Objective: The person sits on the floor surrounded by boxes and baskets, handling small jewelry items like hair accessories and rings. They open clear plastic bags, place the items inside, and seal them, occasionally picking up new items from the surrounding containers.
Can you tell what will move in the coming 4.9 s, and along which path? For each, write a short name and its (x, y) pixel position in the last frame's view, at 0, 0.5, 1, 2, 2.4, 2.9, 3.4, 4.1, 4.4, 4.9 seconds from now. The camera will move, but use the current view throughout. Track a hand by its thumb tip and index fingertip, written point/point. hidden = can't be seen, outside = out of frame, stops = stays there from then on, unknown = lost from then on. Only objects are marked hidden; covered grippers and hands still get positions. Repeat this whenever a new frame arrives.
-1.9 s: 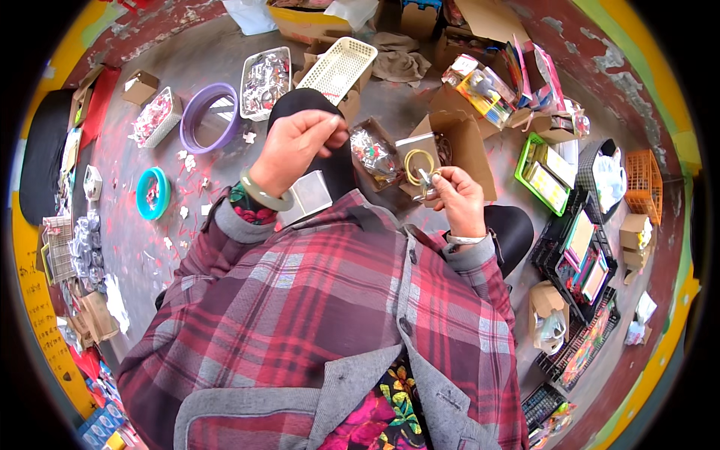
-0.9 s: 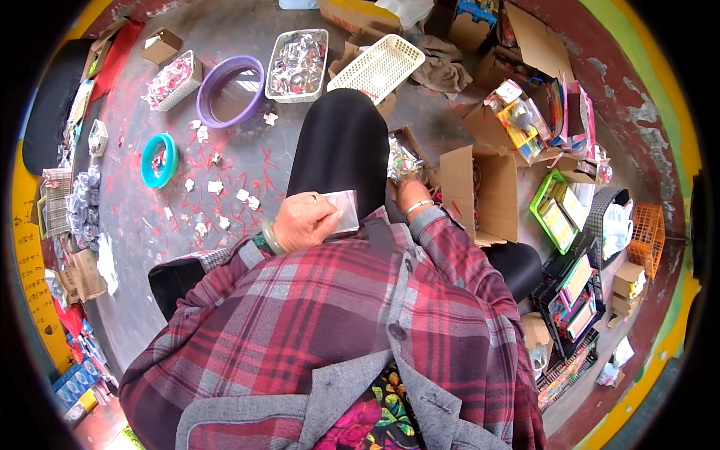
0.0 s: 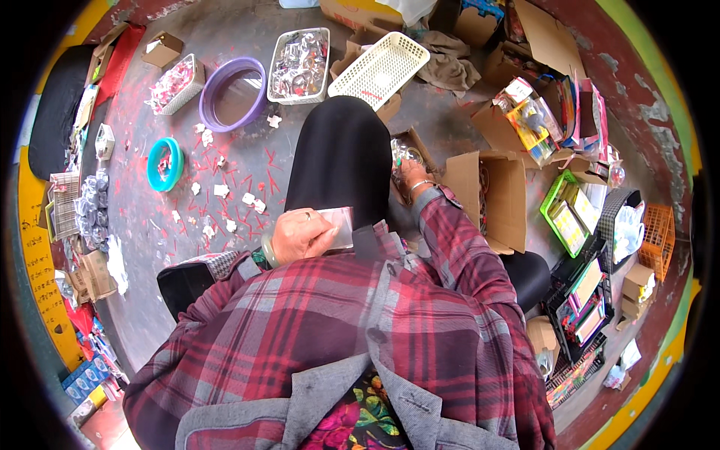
left hand: (334, 230)/(327, 231) (332, 230)/(326, 230) (330, 229)/(322, 232) (333, 229)/(323, 231) (334, 228)/(327, 229) (300, 220)/(301, 216) (302, 223)/(298, 220) (301, 219)/(300, 221) (307, 219)/(305, 219) (313, 219)/(303, 221)
right hand: (398, 175)/(404, 164) (398, 179)/(398, 163) (396, 185)/(396, 173) (401, 193)/(404, 182) (405, 175)/(408, 173) (376, 208)/(380, 212) (351, 220)/(366, 219) (367, 215)/(370, 213) (364, 208)/(373, 202) (361, 209)/(368, 194)

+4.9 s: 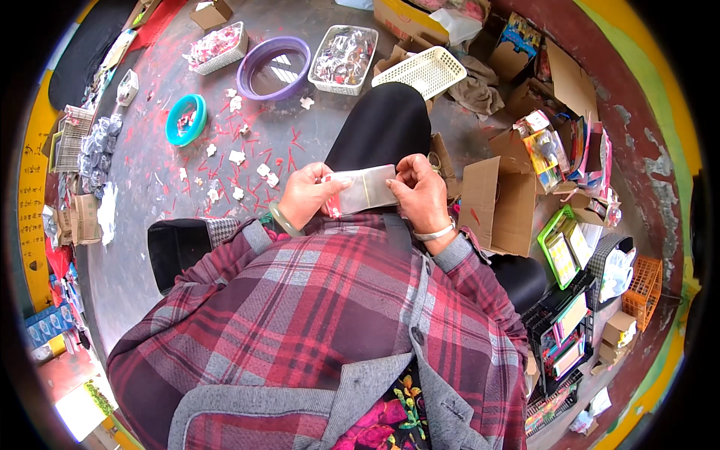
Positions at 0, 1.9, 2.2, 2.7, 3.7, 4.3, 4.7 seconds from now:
banded stack of clear plastic bags: (363, 190) (365, 189) (363, 190) (355, 191) (379, 207) stops
clear plastic bag with red strip: hidden (383, 195) (398, 187) (421, 175) (447, 182) (444, 191) (444, 195)
left hand: (345, 181)/(334, 183) (339, 173)/(339, 181) (337, 173)/(336, 180) (331, 173)/(331, 179) (412, 170)/(412, 167) (415, 178)/(417, 176) (419, 179)/(415, 179)
right hand: (392, 183)/(401, 170) (403, 183)/(403, 189) (416, 177)/(414, 183) (452, 173)/(449, 177) (484, 191)/(477, 190) (479, 198)/(472, 197) (474, 199)/(468, 199)

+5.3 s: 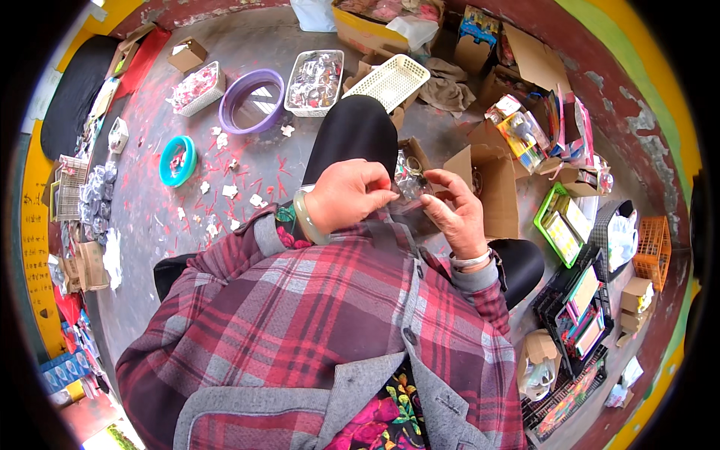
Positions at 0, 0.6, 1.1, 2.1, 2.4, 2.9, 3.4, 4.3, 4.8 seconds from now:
clear plastic bag with red strip: (409, 199) (395, 192) (408, 188) (414, 193) (416, 197) (417, 199) (417, 204) (433, 234) (428, 217)
dark purple scrunchie with cream charm: hidden hidden hidden hidden (486, 189) (501, 198) (508, 202) (453, 212) (434, 184)
thin black hair tie with white charm: hidden hidden hidden hidden hidden (500, 194) (505, 194) (458, 203) (483, 211)
left hand: (391, 196)/(381, 193) (392, 189)/(395, 177) (389, 185)/(393, 182) (395, 190)/(396, 187) (393, 194)/(396, 191) (396, 195)/(395, 191) (398, 200)/(400, 197) (429, 218)/(432, 214) (408, 186)/(409, 180)
right hand: (421, 198)/(428, 176) (418, 196)/(422, 193) (491, 180)/(491, 176) (467, 191)/(472, 186) (491, 192)/(495, 185) (510, 203)/(511, 192) (514, 210)/(522, 202) (465, 224)/(471, 209) (494, 215)/(500, 209)

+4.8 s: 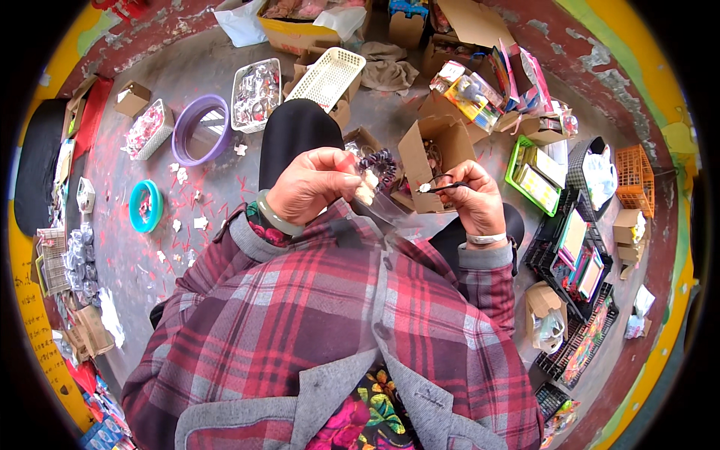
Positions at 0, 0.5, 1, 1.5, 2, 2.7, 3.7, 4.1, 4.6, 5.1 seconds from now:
clear plastic bag with red strip: (380, 206) (371, 201) (386, 220) (375, 193) (375, 198) (384, 212) (387, 202) (389, 202) stops
dark purple scrunchie with cream charm: (378, 171) (378, 174) (387, 182) (440, 185) (426, 189) (403, 176) (393, 168) (401, 171) (398, 177) (397, 178)
left hand: (353, 180)/(352, 174) (347, 180)/(342, 179) (362, 179)/(379, 176) (361, 178)/(360, 173) (367, 186)/(365, 184) (377, 202)/(377, 198) (387, 185)/(395, 180) stops
right hand: (452, 186)/(458, 178) (440, 179)/(452, 147) (398, 206)/(384, 187) (438, 178)/(432, 167) (451, 169)/(428, 160) (407, 195)/(408, 169) (408, 188)/(415, 148) (410, 191)/(408, 174) (410, 197)/(406, 180) (406, 201)/(400, 179)

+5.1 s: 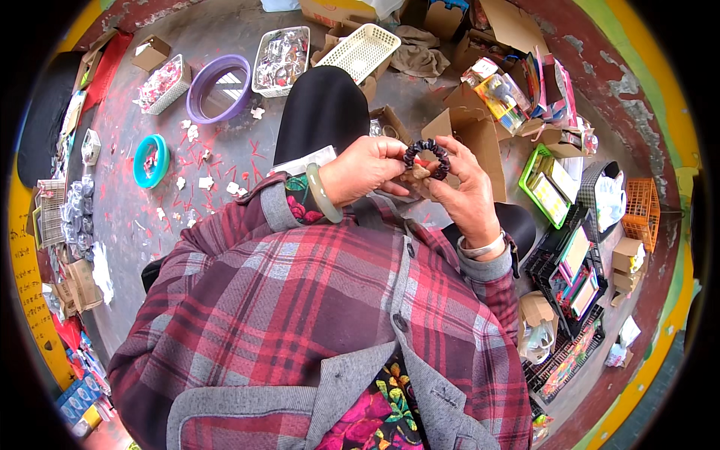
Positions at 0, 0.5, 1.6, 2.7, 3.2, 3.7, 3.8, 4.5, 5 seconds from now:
clear plastic bag with red strip: (420, 186) (418, 188) (416, 189) (414, 193) (413, 197) (418, 185) (418, 185) (414, 201) (416, 203)
dark purple scrunchie with cream charm: (426, 161) (426, 163) (425, 165) (429, 169) (428, 172) (432, 161) (433, 161) (431, 173) (426, 177)
left hand: (410, 165)/(425, 160) (411, 167)/(423, 165) (411, 165)/(424, 164) (417, 187)/(425, 177) (416, 190)/(426, 176) (413, 180)/(418, 167) (412, 179)/(417, 171) (415, 189)/(425, 178) (416, 188)/(423, 178)
right hand: (431, 185)/(429, 162) (429, 182)/(427, 162) (423, 181)/(419, 171) (426, 180)/(426, 151) (424, 181)/(419, 162) (425, 170)/(424, 167) (427, 169)/(425, 168) (430, 186)/(430, 176) (424, 184)/(429, 175)

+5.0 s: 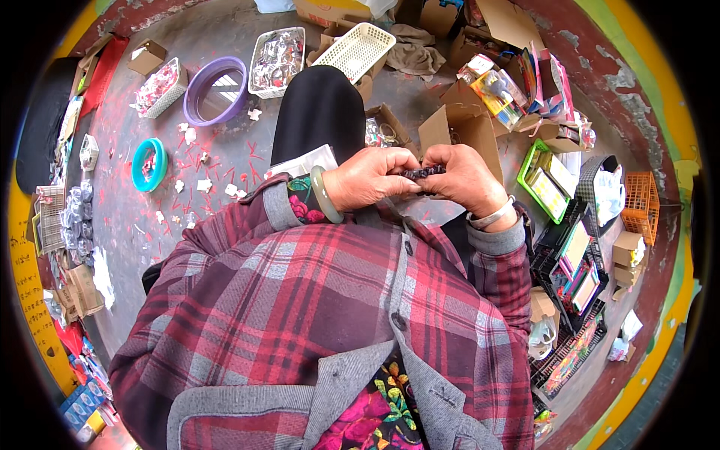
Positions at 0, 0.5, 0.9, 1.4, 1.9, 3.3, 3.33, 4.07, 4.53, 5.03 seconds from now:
clear plastic bag with red strip: (414, 200) (408, 167) (410, 164) (416, 163) (422, 172) (414, 169) (414, 169) (412, 174) (413, 160) (421, 163)
dark purple scrunchie with cream charm: (423, 173) (411, 131) (414, 138) (419, 142) (429, 154) (412, 170) (412, 170) (409, 175) (410, 162) (418, 166)
left hand: (414, 185)/(421, 175) (402, 139)/(406, 137) (397, 131)/(410, 131) (397, 131)/(411, 130) (402, 152)/(416, 145) (410, 146)/(422, 145) (409, 144)/(421, 144) (412, 149)/(422, 152) (403, 129)/(411, 130) (409, 136)/(415, 131)
right hand: (422, 181)/(426, 171) (430, 149)/(427, 145) (434, 148)/(431, 142) (445, 144)/(435, 145) (454, 165)/(455, 159) (445, 179)/(447, 156) (444, 181)/(447, 158) (429, 182)/(426, 168) (431, 169)/(439, 149) (450, 154)/(442, 151)

